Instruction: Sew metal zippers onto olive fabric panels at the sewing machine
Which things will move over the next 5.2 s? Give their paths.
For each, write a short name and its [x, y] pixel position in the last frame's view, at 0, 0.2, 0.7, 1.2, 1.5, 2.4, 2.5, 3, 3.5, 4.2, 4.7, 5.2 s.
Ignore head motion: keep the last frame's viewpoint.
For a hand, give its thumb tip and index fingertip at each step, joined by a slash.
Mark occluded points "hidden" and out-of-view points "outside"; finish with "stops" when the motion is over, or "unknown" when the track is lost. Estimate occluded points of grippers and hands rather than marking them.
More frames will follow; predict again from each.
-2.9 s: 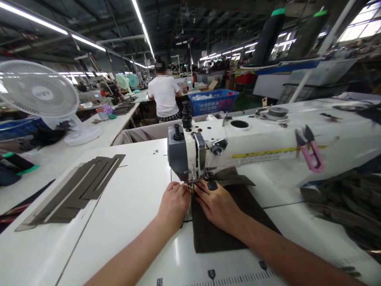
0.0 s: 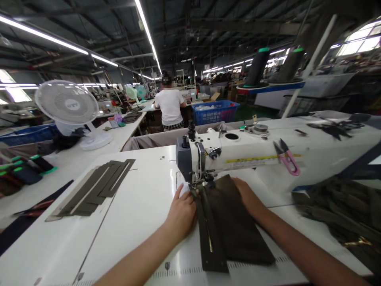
olive fabric panel with zipper and facing: [229, 222] [227, 224] [229, 222] [223, 224] [222, 225] [224, 220] [221, 216] [219, 217] [220, 216] [218, 203] [217, 195] [217, 195]
left hand: [196, 207]/[203, 200] [195, 208]/[202, 204] [197, 206]/[199, 206] [194, 203]/[198, 195] [194, 202]/[199, 198] [194, 201]/[200, 199] [195, 198]/[199, 198] [190, 215]/[200, 208] [195, 218]/[202, 213] [197, 207]/[201, 205] [195, 198]/[199, 197] [192, 206]/[201, 198]
right hand: [229, 184]/[222, 179] [231, 179]/[227, 179] [227, 180]/[229, 180] [208, 204]/[199, 195] [207, 204]/[199, 195] [206, 201]/[198, 193] [204, 199]/[197, 193] [207, 214]/[202, 208] [208, 218]/[198, 209] [205, 208]/[199, 199] [202, 196]/[196, 193] [200, 189]/[203, 191]

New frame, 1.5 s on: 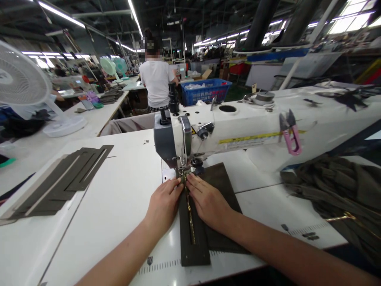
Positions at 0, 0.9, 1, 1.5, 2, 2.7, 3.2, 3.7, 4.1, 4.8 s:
olive fabric panel with zipper and facing: [210, 213] [212, 207] [209, 203] [206, 205] [208, 204] [206, 190] [205, 181] [205, 181] [204, 178] [205, 181]
left hand: [179, 192]/[185, 186] [180, 189]/[186, 186] [180, 186]/[185, 185] [174, 206]/[186, 197] [180, 209]/[189, 202] [183, 196]/[187, 193] [181, 186]/[185, 185] [177, 195]/[187, 186] [180, 196]/[188, 188] [177, 200]/[185, 192]
right hand: [194, 192]/[185, 182] [192, 188]/[185, 180] [191, 186]/[183, 180] [193, 203]/[188, 197] [195, 207]/[184, 199] [192, 196]/[185, 187] [189, 183]/[182, 181] [186, 176]/[190, 178] [189, 169]/[193, 171] [188, 208]/[182, 192]

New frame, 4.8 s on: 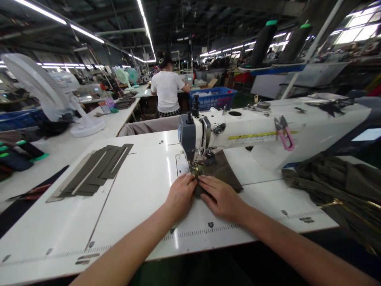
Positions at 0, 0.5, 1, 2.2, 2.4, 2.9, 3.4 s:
olive fabric panel with zipper and facing: [215, 173] [218, 171] [216, 168] [214, 166] stops
left hand: [192, 188]/[198, 182] [193, 185]/[200, 181] [188, 182]/[197, 175] [192, 176]/[194, 176] [192, 179]/[196, 179] [192, 173]/[194, 174] [192, 173]/[193, 174]
right hand: [202, 194]/[196, 182] [202, 193]/[197, 180] [202, 179]/[198, 177] [202, 178]/[195, 172] [204, 179]/[195, 174] [202, 172]/[195, 174] [201, 173]/[195, 174]

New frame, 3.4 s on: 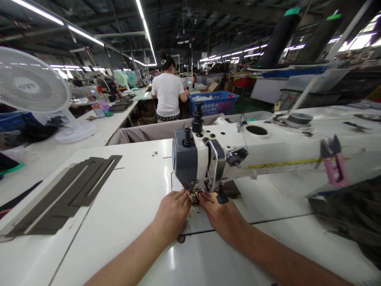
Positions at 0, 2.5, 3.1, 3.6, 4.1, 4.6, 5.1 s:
olive fabric panel with zipper and facing: [220, 191] [241, 229] [238, 223] [238, 220] [236, 218] [234, 217] [235, 220]
left hand: [192, 202]/[194, 203] [194, 218]/[198, 211] [192, 207]/[197, 207] [194, 205]/[198, 206] [193, 202]/[196, 204] [192, 200]/[195, 202] [190, 202]/[194, 202]
right hand: [203, 201]/[196, 201] [233, 188]/[236, 195] [205, 205]/[196, 203] [204, 203]/[197, 202] [203, 199]/[198, 200] stops

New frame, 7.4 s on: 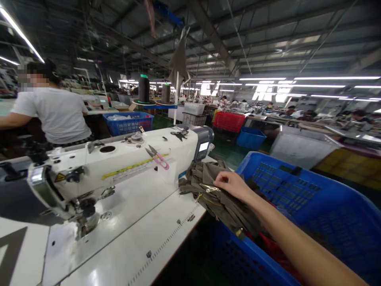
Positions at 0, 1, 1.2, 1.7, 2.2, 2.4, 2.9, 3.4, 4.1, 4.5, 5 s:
olive fabric panel with zipper: [219, 197] [120, 260] [104, 269] [125, 249] [105, 282] outside outside [127, 279] [134, 255] [128, 259] [129, 257]
olive fabric panel with zipper: hidden [184, 235] [171, 224] [182, 221] [209, 178] stops
right hand: [214, 182]/[217, 185] outside [135, 273]/[130, 276] [187, 221]/[190, 220] unknown

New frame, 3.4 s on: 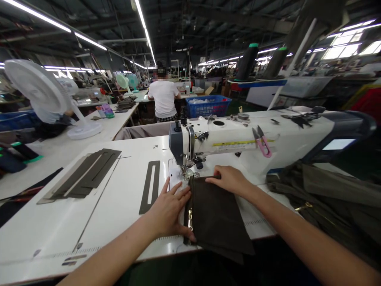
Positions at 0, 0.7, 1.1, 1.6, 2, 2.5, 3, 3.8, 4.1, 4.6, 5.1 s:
olive fabric panel with zipper: [215, 216] [220, 206] [216, 205] [217, 205] [217, 206] [216, 207] [213, 207] [218, 210] [217, 210] [218, 207] [217, 205]
slotted olive facing strip: [150, 186] [150, 186] [150, 186] [150, 186] [150, 186] [150, 186] [161, 218] [180, 217] [193, 214] [187, 216] [183, 217]
left hand: [196, 235]/[194, 192] [205, 234]/[194, 185] [205, 238]/[193, 184] [202, 230]/[193, 183] [200, 228]/[192, 181] [169, 257]/[172, 210] [148, 255]/[162, 219] [175, 199]/[184, 187] [184, 198]/[192, 192] [184, 197]/[192, 188] [181, 197]/[192, 186]
right hand: [208, 180]/[216, 180] [225, 184]/[231, 174] [230, 189]/[225, 184] [200, 195]/[193, 182] [199, 196]/[195, 181] [198, 198]/[192, 185] [198, 193]/[190, 182] [199, 198]/[192, 187] [200, 199]/[192, 186] [195, 199]/[186, 182] [195, 198]/[191, 179]

